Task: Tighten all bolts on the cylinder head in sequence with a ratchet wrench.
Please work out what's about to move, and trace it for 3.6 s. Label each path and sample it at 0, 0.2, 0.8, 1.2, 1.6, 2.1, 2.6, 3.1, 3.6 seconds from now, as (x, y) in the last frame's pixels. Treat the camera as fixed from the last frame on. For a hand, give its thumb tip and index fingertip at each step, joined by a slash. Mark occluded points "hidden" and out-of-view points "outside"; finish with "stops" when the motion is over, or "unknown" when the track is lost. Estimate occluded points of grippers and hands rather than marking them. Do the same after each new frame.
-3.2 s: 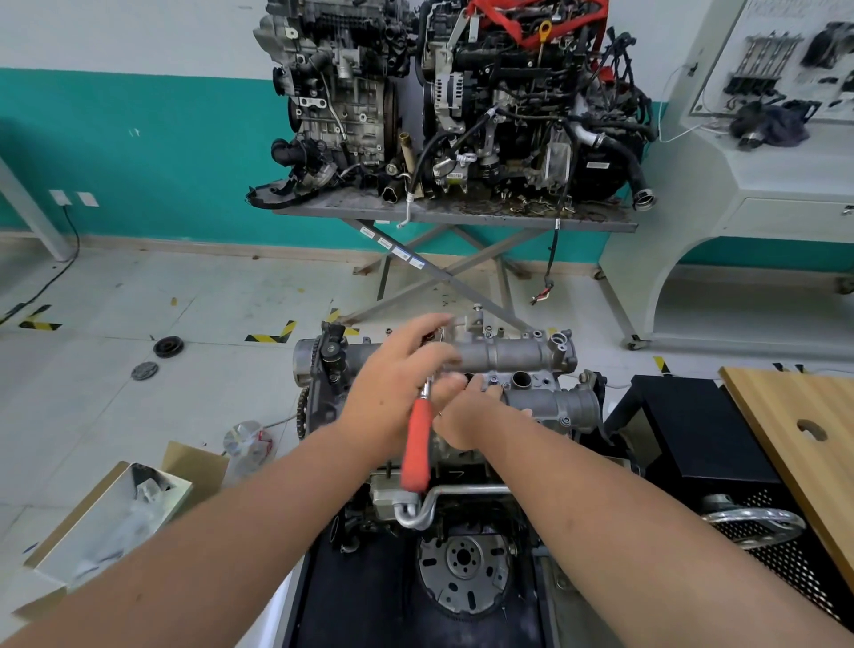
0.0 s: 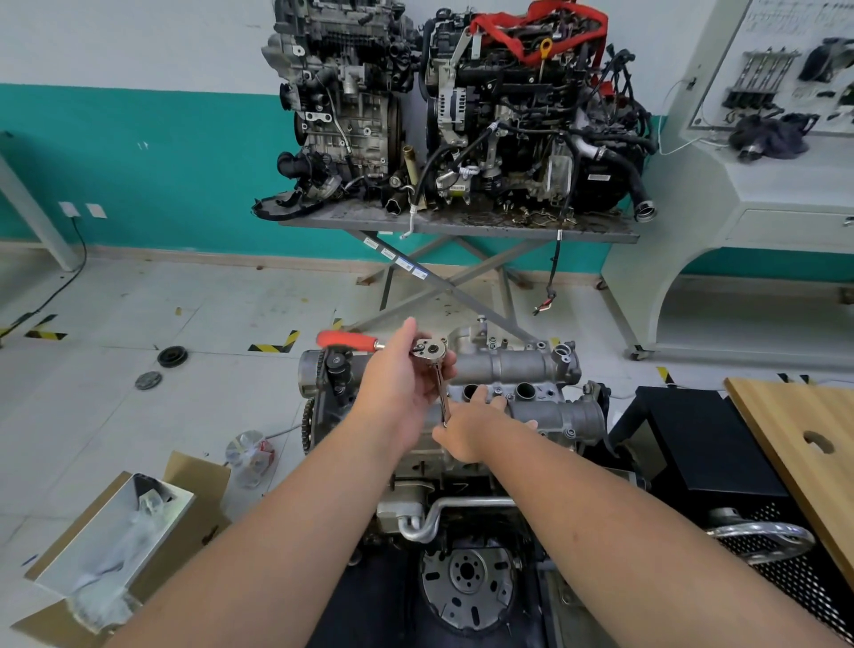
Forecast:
red-handled ratchet wrench with extension: (378, 345) (410, 319) (484, 415) (385, 387) (374, 334) (484, 322) (431, 400) (408, 318) (500, 355)
left hand: (421, 322)/(436, 338) (443, 334)/(446, 346) (488, 377)/(464, 382) (400, 335)/(443, 333) (411, 309)/(445, 341) (487, 332)/(465, 348) (455, 344)/(470, 340) (438, 333)/(444, 347) (484, 349)/(456, 356)

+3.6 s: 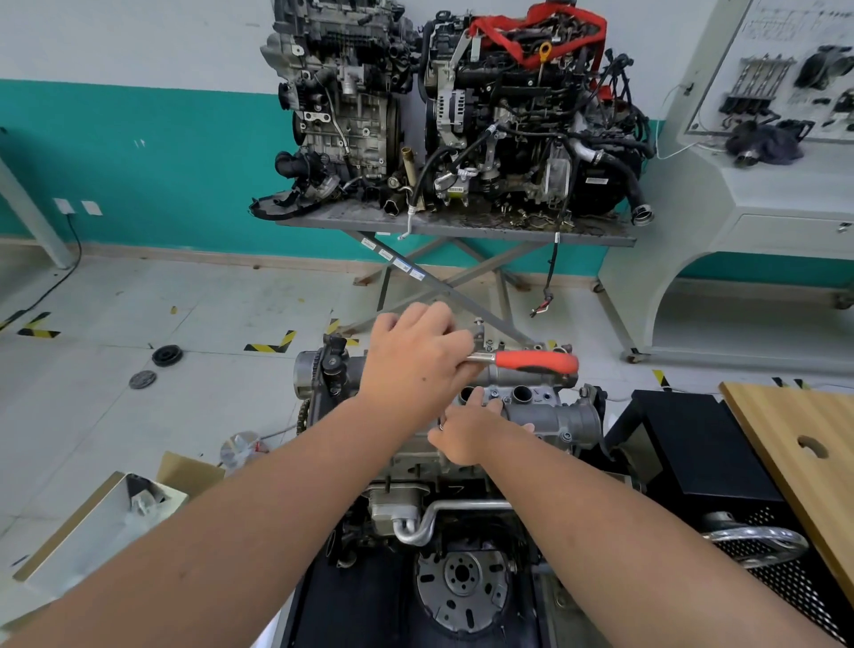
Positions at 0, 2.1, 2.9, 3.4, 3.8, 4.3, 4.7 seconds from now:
red-handled ratchet wrench with extension: (496, 358) (370, 361) (504, 347) (431, 353) (375, 358) (454, 315) (485, 373)
left hand: (481, 353)/(452, 359) (419, 336)/(431, 344) (492, 342)/(467, 353) unknown

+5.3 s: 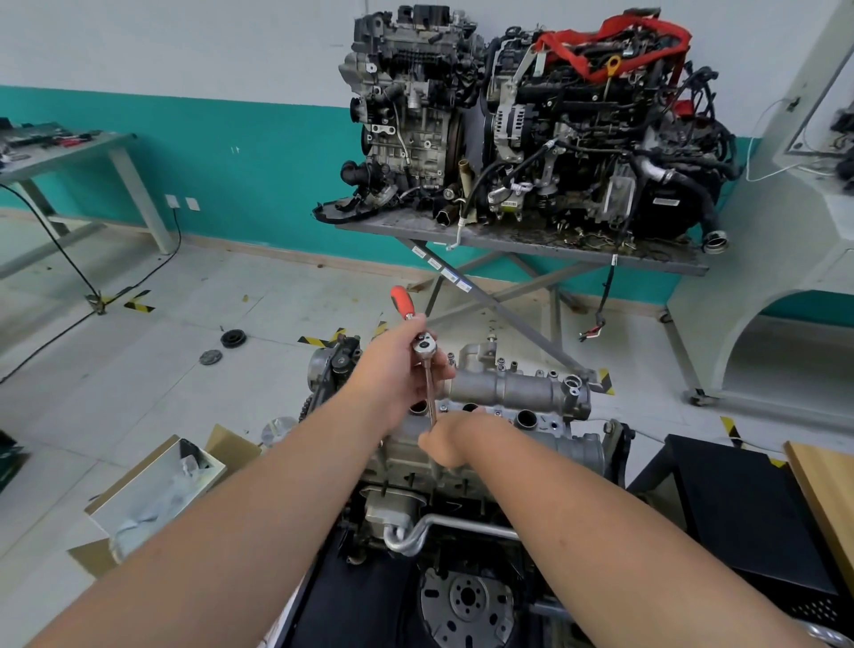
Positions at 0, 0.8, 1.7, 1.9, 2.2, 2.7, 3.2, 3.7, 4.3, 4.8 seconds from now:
red-handled ratchet wrench with extension: (414, 325) (469, 386) (398, 332) (401, 329) (419, 326) (424, 328) (431, 329) (432, 316) (414, 287) (381, 312)
left hand: (425, 320)/(438, 341) (475, 369)/(437, 375) (422, 326)/(420, 357) (426, 324)/(423, 355) (443, 322)/(437, 356) (436, 315)/(439, 360) (443, 312)/(448, 356) (446, 291)/(450, 333) (426, 291)/(430, 313) (384, 325)/(390, 333)
right hand: (432, 432)/(447, 426) (429, 428)/(441, 414) (422, 436)/(448, 435) (423, 430)/(443, 445) (434, 440)/(435, 453) (435, 441)/(440, 462) (434, 440)/(432, 458) (426, 429)/(430, 438) (417, 406)/(418, 412) (379, 422)/(382, 441)

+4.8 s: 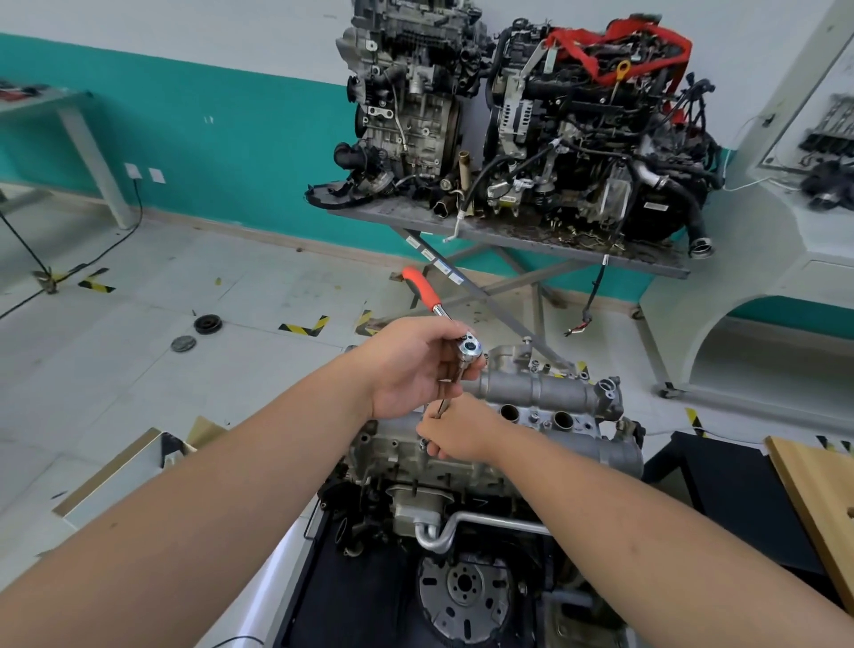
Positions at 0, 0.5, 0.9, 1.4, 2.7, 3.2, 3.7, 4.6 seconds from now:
red-handled ratchet wrench with extension: (444, 317) (440, 316) (437, 318) (439, 328) (448, 322) (479, 337) (481, 332) (457, 416)
left hand: (462, 333)/(473, 343) (458, 332)/(465, 340) (448, 337)/(459, 331) (450, 347)/(463, 344) (451, 342)/(466, 340) (466, 353)/(487, 363) (458, 351)/(473, 355) (489, 388)/(470, 372)
right hand: (430, 426)/(433, 446) (427, 421)/(431, 442) (426, 419)/(430, 440) (427, 434)/(432, 451) (422, 423)/(428, 444) (421, 413)/(422, 437) (420, 419)/(419, 441) (436, 428)/(435, 421)

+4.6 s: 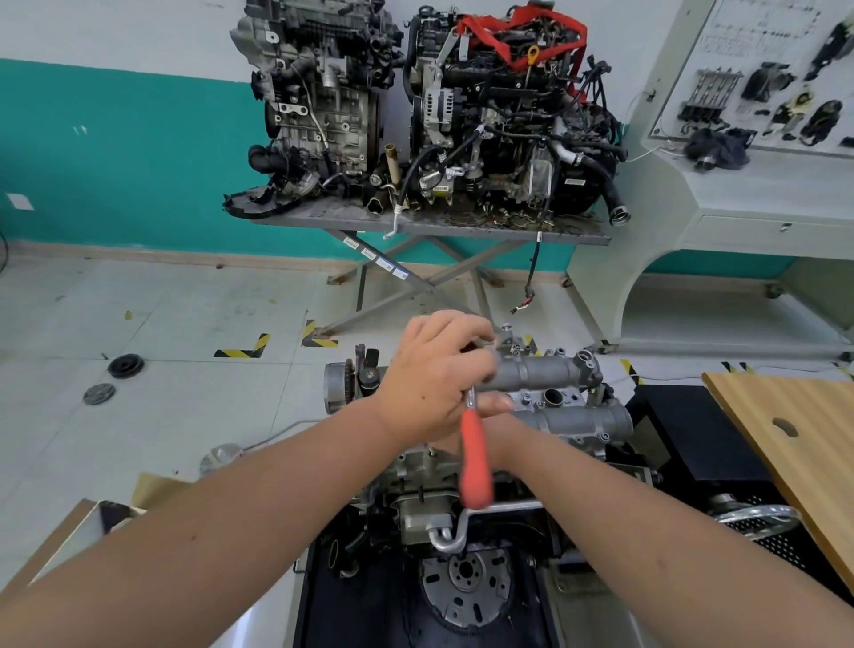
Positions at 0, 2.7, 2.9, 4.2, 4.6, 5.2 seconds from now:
red-handled ratchet wrench with extension: (471, 417) (395, 333) (430, 316) (429, 313) (493, 355) (407, 365)
left hand: (517, 386)/(483, 372) (447, 322)/(458, 331) (452, 338)/(454, 345) (442, 335)/(442, 349) (501, 345)/(458, 351) (443, 312)/(478, 318)
right hand: (443, 433)/(439, 425) (425, 423)/(438, 424) (425, 430)/(445, 432) (426, 425)/(445, 430) (430, 421)/(440, 428) (431, 411)/(422, 403)

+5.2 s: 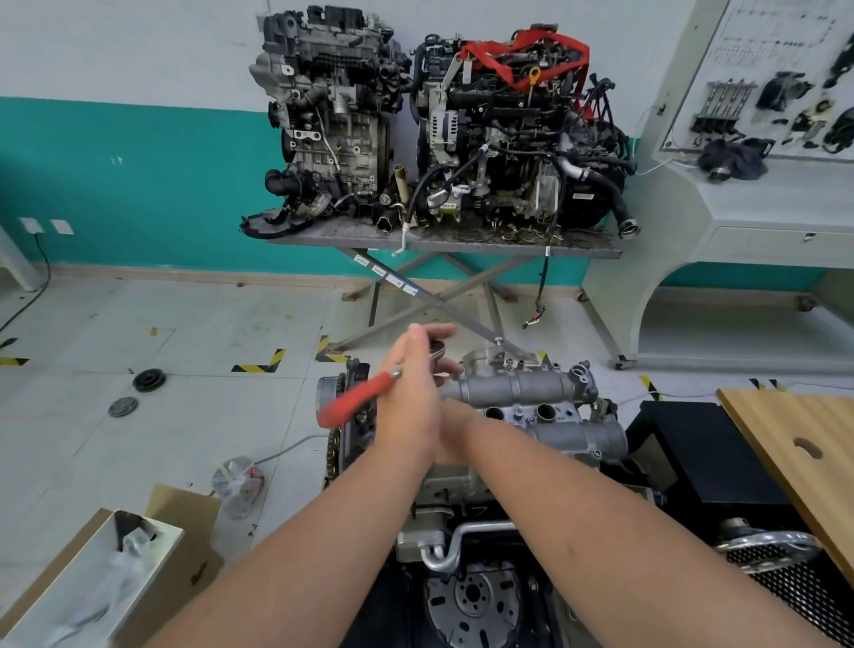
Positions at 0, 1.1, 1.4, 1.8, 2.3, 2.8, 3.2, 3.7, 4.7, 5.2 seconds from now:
red-handled ratchet wrench with extension: (390, 378) (478, 398) (387, 385) (418, 328) (457, 401) (391, 333) (471, 361) (378, 373) (436, 391) (390, 329)
left hand: (418, 326)/(453, 331) (485, 380)/(441, 385) (425, 324)/(463, 356) (431, 348)/(432, 360) (471, 374)/(430, 382) (421, 340)/(425, 355) (458, 357)/(427, 365) (420, 329)/(449, 349) (460, 347)/(439, 369) (424, 329)/(427, 342)
right hand: (417, 424)/(411, 417) (411, 433)/(416, 439) (418, 419)/(417, 433) (414, 439)/(429, 451) (424, 433)/(411, 425) (415, 437)/(429, 456) (416, 440)/(424, 457) (421, 425)/(420, 443) (407, 419)/(406, 416) (415, 436)/(427, 445)

